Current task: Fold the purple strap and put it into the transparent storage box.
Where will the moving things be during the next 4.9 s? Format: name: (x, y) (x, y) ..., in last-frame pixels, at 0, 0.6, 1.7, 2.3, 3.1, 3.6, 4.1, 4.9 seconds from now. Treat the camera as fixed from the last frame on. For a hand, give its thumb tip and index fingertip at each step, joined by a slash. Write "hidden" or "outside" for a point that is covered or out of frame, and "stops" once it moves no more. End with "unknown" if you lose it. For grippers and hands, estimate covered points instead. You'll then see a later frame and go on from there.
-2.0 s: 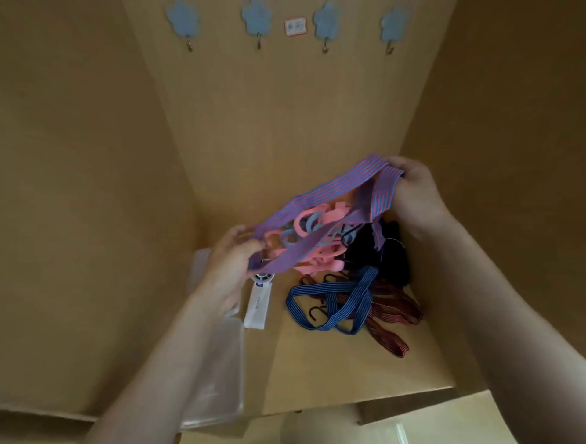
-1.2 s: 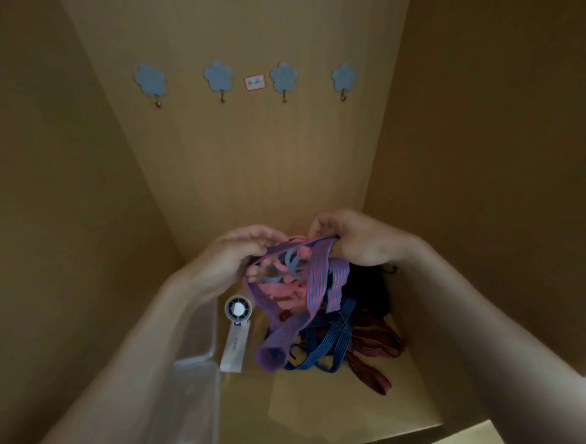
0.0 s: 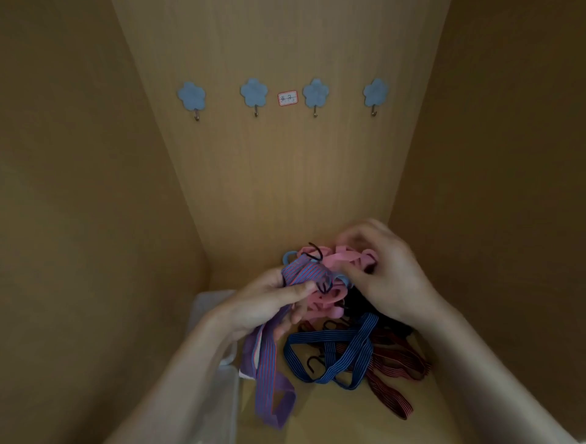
purple striped strap: (273, 330) (279, 330) (311, 261) (310, 223) (359, 242) (303, 261) (336, 189) (333, 189)
left hand: (318, 285)/(310, 304) (296, 271)/(312, 288) (315, 221)/(335, 248) (306, 276)/(319, 281) (271, 302)/(282, 299) (279, 204)/(288, 189) (376, 10)/(428, 18) (317, 60)/(356, 53)
right hand: (338, 264)/(339, 250) (310, 281)/(306, 284) (332, 164)/(315, 176) (329, 83)/(311, 99) (412, 110)/(395, 116) (374, 296)/(358, 287) (421, 211)/(415, 206) (329, 146)/(301, 161)

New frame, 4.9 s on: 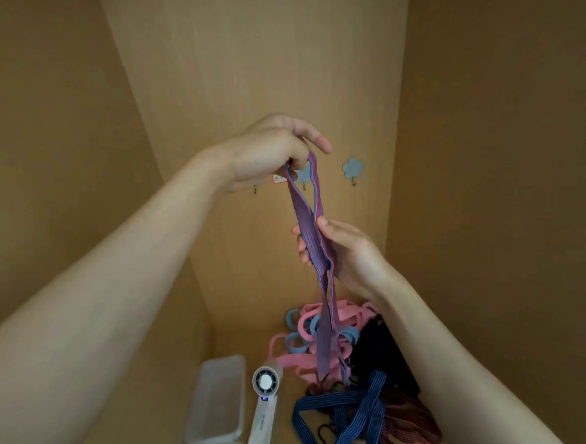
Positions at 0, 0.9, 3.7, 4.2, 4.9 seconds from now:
purple striped strap: (321, 256) (339, 228) (284, 254) (277, 288) (281, 326)
left hand: (299, 167)/(327, 158) (307, 145)/(322, 153) unknown
right hand: (315, 222)/(294, 234) (335, 214)/(346, 222) (339, 343)/(342, 364) (356, 355)/(350, 368) (354, 382)/(353, 393)

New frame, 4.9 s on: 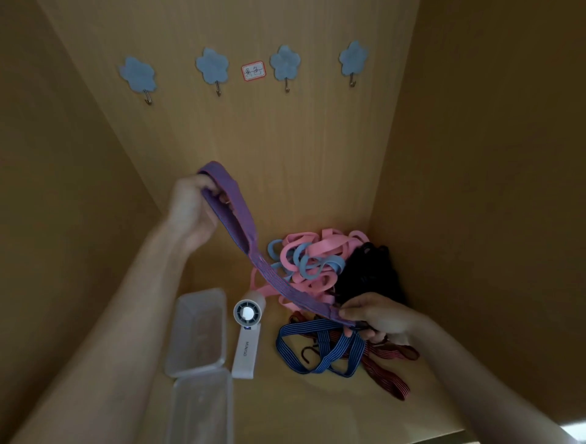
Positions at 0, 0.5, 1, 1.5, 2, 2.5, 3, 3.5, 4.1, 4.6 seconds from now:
purple striped strap: (261, 264) (270, 311) (280, 276) (307, 255) (320, 280) (321, 289) (322, 308) (305, 298) (295, 294) (270, 277)
left hand: (220, 189)/(221, 182) (303, 267)/(303, 254) (330, 209)/(327, 222) (312, 196)/(330, 196) (298, 205)/(306, 197) (318, 218)/(331, 198) (303, 275)/(327, 250) (295, 248)/(294, 242) (282, 226)/(303, 247) (257, 204)/(255, 234)
right hand: (340, 314)/(339, 324) (322, 269)/(313, 267) (330, 192)/(328, 163) (320, 174)/(307, 171) (304, 262)/(294, 234) (310, 251)/(299, 252) (322, 241)/(297, 248) (296, 274)/(277, 271) (284, 269)/(278, 285) (287, 322)/(297, 318)

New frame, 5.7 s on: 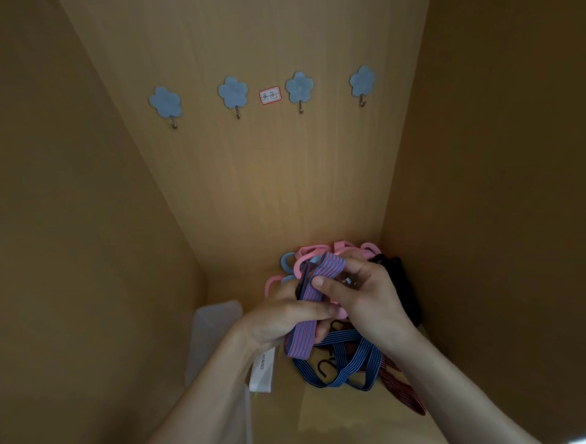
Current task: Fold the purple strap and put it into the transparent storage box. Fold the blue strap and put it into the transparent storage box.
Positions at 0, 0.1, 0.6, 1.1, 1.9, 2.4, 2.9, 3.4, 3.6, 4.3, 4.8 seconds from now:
purple striped strap: (309, 300) (311, 301) (303, 315) (277, 366) (210, 330) (200, 339) (202, 341) (201, 337) (200, 339) (211, 353) (211, 353)
blue striped strap: (341, 359) (341, 359) (341, 359) (341, 359) (341, 359) (341, 359) (341, 359) (341, 359) (341, 359) (357, 345) (363, 343)
left hand: (342, 309)/(342, 309) (342, 308)/(344, 309) (329, 329)/(322, 328) (306, 371)/(302, 365) (209, 380)/(197, 359) (234, 374)/(214, 348) (240, 373)/(220, 350) (232, 377)/(219, 358) (226, 379)/(213, 359) (368, 370)/(341, 320) (342, 339)/(353, 335)
right hand: (313, 276)/(318, 276) (317, 277)/(317, 269) (316, 282)/(321, 268) (292, 341)/(287, 322) (218, 314)/(212, 302) (207, 327)/(197, 327) (212, 331)/(211, 320) (233, 308)/(218, 306) (294, 302)/(275, 300) (402, 356)/(393, 335) (375, 336)/(375, 340)

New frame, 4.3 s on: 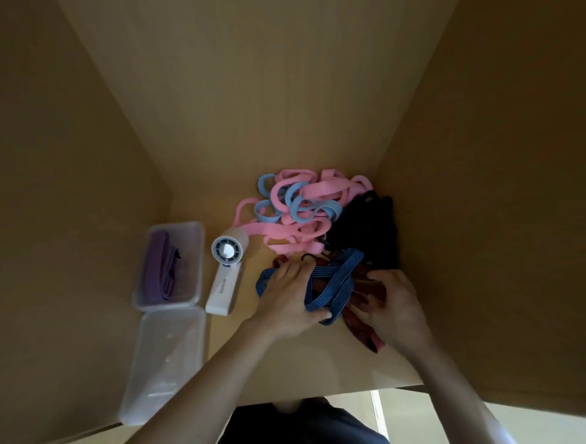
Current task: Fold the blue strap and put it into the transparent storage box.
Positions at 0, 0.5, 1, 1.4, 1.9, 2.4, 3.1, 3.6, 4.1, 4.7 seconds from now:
blue striped strap: (325, 286) (327, 283) (285, 267) (337, 191) (422, 136) (356, 62) (258, 184) (356, 201) (350, 217) (346, 222)
left hand: (332, 310)/(314, 256) (311, 277)/(324, 275) (290, 214)/(312, 212) (356, 90)/(392, 75) (409, 66)/(430, 84) outside (292, 91)/(279, 94) (346, 143)/(342, 148) (349, 112)/(355, 113) (357, 128)/(380, 83)
right hand: (370, 301)/(366, 279) (346, 278)/(346, 282) (335, 332)/(337, 337) (368, 276)/(367, 280) (434, 121)/(413, 98) (434, 237)/(418, 242) (389, 169)/(302, 216) (346, 144)/(365, 165) (388, 173)/(371, 146) (405, 143)/(391, 147)

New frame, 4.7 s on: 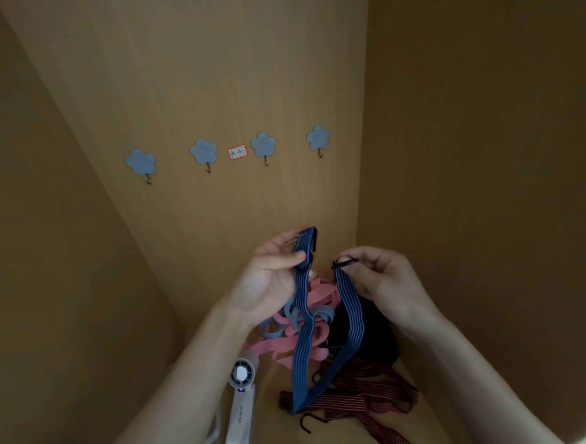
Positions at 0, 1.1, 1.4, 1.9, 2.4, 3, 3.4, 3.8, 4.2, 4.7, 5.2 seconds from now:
blue striped strap: (320, 320) (328, 326) (315, 320) (325, 327) (318, 333) (327, 334) (324, 338) (317, 336) (332, 338) (320, 327) (306, 275)
left hand: (309, 261)/(317, 233) (338, 274)/(336, 262) (307, 247)/(310, 254) (322, 268)/(322, 270) (313, 264)/(316, 264) (322, 272)/(324, 275) (319, 276)/(320, 275) (311, 271)/(321, 278) (325, 304)/(321, 287) (293, 254)/(314, 260) (305, 202)/(318, 204)
right hand: (342, 262)/(334, 266) (329, 237)/(337, 232) (354, 256)/(329, 245) (343, 255)/(337, 242) (329, 269)/(328, 260) (337, 267)/(334, 261) (328, 269)/(328, 263) (321, 266)/(330, 262) (323, 267)/(329, 264) (320, 247)/(315, 254) (299, 199)/(297, 199)

